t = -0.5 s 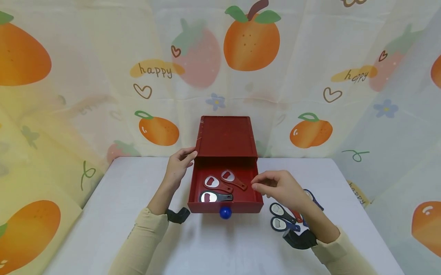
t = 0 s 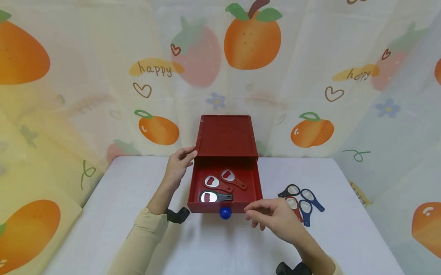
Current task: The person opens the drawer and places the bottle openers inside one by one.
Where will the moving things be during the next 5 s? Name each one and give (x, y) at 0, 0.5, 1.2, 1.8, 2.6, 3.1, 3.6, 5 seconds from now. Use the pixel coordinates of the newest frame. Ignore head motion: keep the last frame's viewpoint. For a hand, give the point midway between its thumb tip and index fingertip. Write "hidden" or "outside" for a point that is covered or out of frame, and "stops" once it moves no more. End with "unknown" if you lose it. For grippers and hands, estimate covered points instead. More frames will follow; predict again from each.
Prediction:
top red drawer with blue knob: (226, 192) (226, 192) (225, 192) (227, 180) (226, 165) stops
middle red drawer with blue knob: hidden hidden hidden hidden (223, 180) (223, 180) (223, 180) (226, 188)
right hand: (241, 211) (225, 218) (220, 214) (223, 195) (221, 169) (222, 171) (225, 179) (222, 199)

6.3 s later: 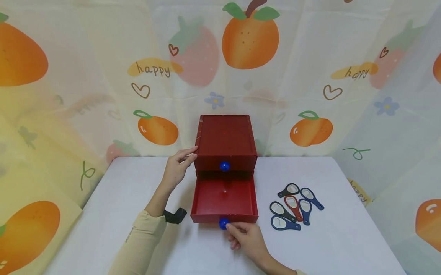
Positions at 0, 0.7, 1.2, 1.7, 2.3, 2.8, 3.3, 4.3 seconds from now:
blue bottle opener: (311, 198) (311, 198) (311, 198) (311, 198) (309, 196) (310, 194) (301, 180) (271, 173)
right hand: (222, 227) (268, 215) (306, 199) (314, 206) (314, 205) (312, 203) (304, 190) (276, 183)

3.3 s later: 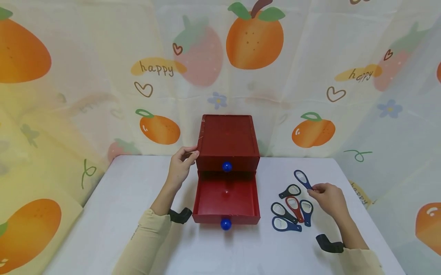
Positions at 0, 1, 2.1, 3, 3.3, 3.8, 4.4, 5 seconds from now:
blue bottle opener: (304, 181) (274, 174) (224, 187) (213, 205) stops
right hand: (306, 191) (278, 185) (229, 194) (218, 207) (218, 202) (240, 187) (283, 192) (304, 213)

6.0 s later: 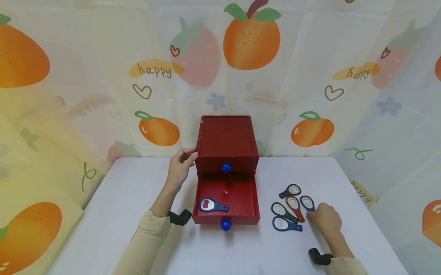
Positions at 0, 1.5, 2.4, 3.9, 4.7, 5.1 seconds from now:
blue bottle opener: (309, 206) (275, 174) (237, 183) (218, 193) stops
right hand: (309, 214) (276, 184) (241, 191) (220, 194) (261, 183) (281, 194)

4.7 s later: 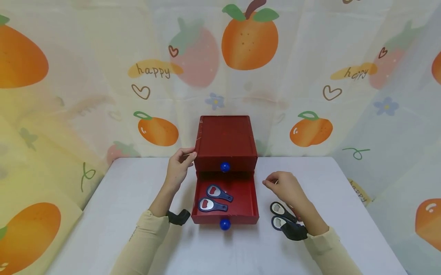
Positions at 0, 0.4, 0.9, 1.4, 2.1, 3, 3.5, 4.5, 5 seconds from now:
red bottle opener: (293, 207) (293, 207) (293, 207) (295, 205) (292, 193) (255, 183) (236, 184) (233, 188) (235, 189)
right hand: (260, 183) (279, 193) (293, 209) (296, 215) (292, 204) (259, 193) (240, 194) (233, 192) (236, 191)

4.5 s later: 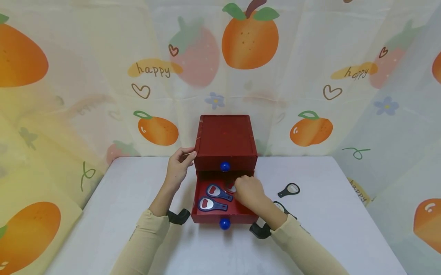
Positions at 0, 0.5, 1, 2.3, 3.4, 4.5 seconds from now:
middle red drawer with blue knob: (225, 202) (225, 202) (225, 202) (225, 201) (225, 179) (225, 179)
right hand: (233, 192) (236, 190) (236, 197) (219, 226) (219, 185) (221, 192)

